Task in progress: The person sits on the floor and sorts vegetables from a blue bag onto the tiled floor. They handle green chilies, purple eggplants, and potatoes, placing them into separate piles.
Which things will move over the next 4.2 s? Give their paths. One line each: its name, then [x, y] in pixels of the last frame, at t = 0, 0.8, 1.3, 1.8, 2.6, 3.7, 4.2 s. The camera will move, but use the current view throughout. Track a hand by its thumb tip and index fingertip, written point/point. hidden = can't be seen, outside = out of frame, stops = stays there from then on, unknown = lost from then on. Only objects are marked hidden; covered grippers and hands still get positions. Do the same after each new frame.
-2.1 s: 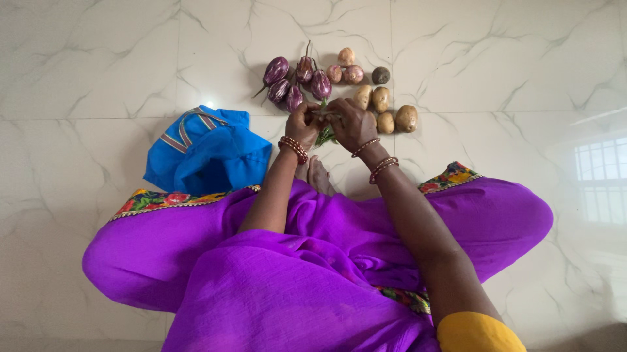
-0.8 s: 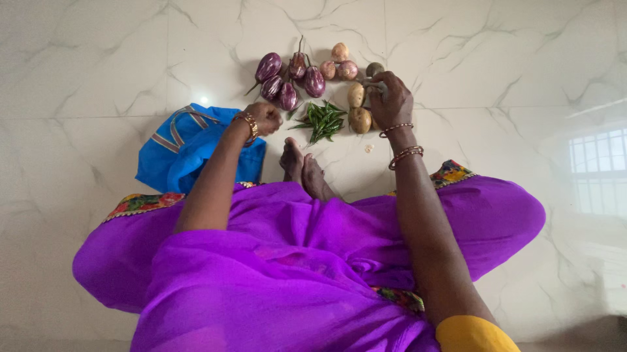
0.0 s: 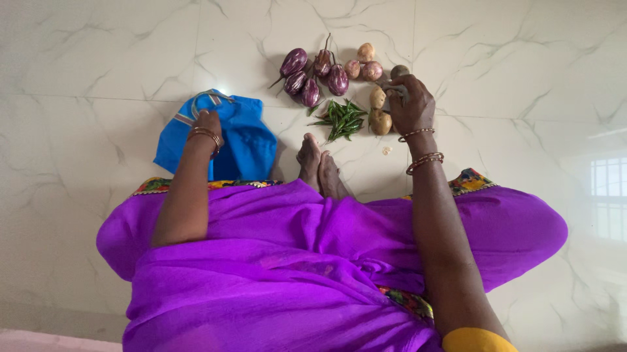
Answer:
blue cloth bag: [218, 139] [252, 124] [262, 129] [260, 134] [263, 129] [228, 135] [218, 139]
left hand: [217, 137]/[214, 119] [255, 109]/[255, 73] [243, 122]/[252, 95] [285, 166]/[286, 170] [275, 115]/[274, 118] [222, 135]/[219, 139] [238, 132]/[234, 132]
right hand: [391, 92]/[395, 83] [294, 139]/[305, 114] [299, 121]/[295, 104] [318, 121]/[313, 108] [316, 132]/[315, 124] [320, 128]/[322, 125] [326, 134]/[324, 126]

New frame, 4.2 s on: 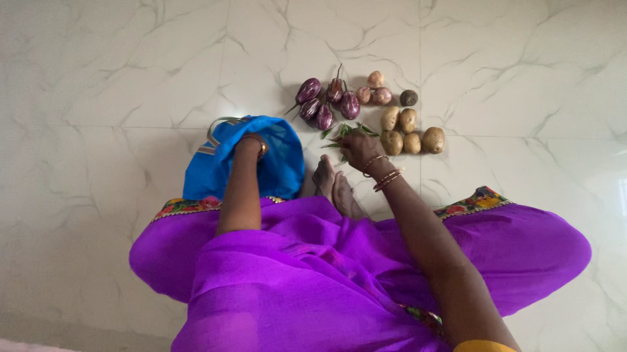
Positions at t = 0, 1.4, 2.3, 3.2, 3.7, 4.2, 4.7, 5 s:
blue cloth bag: [243, 158] [242, 167] [249, 167] [246, 168] [247, 166] [244, 168] [230, 162] [234, 160]
left hand: [261, 152]/[258, 152] [272, 159]/[251, 149] [288, 161]/[266, 148] [258, 163]/[241, 154] [266, 165]/[250, 155] [272, 164]/[259, 154] stops
right hand: [344, 151]/[342, 144] [356, 149]/[356, 146] [356, 150]/[356, 148] [358, 150]/[358, 149] [358, 151]/[358, 148] [361, 152]/[363, 150] [376, 148]/[378, 149] [375, 143]/[377, 140]

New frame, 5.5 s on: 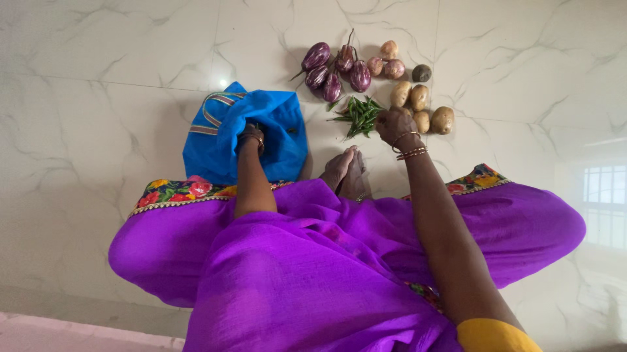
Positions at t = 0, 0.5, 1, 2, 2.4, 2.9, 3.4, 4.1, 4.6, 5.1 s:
small handful of green chilies: hidden [277, 121] [331, 112] [349, 121] [347, 121] [342, 122] [338, 118] [337, 120] [345, 120] [342, 118]
left hand: [263, 129]/[256, 127] [279, 123]/[281, 128] [329, 114]/[328, 112] [344, 119]/[343, 115] [346, 121]/[346, 116] [343, 124]/[345, 118] [338, 114]/[340, 112] [340, 122]/[341, 113] stops
right hand: [378, 125]/[379, 122] [374, 121]/[377, 117] [364, 113]/[366, 97] [360, 118]/[360, 112] [351, 120]/[354, 115] [348, 124]/[349, 118] [342, 127]/[341, 119] [343, 125]/[345, 122] [354, 115]/[357, 108] [354, 114]/[357, 107]

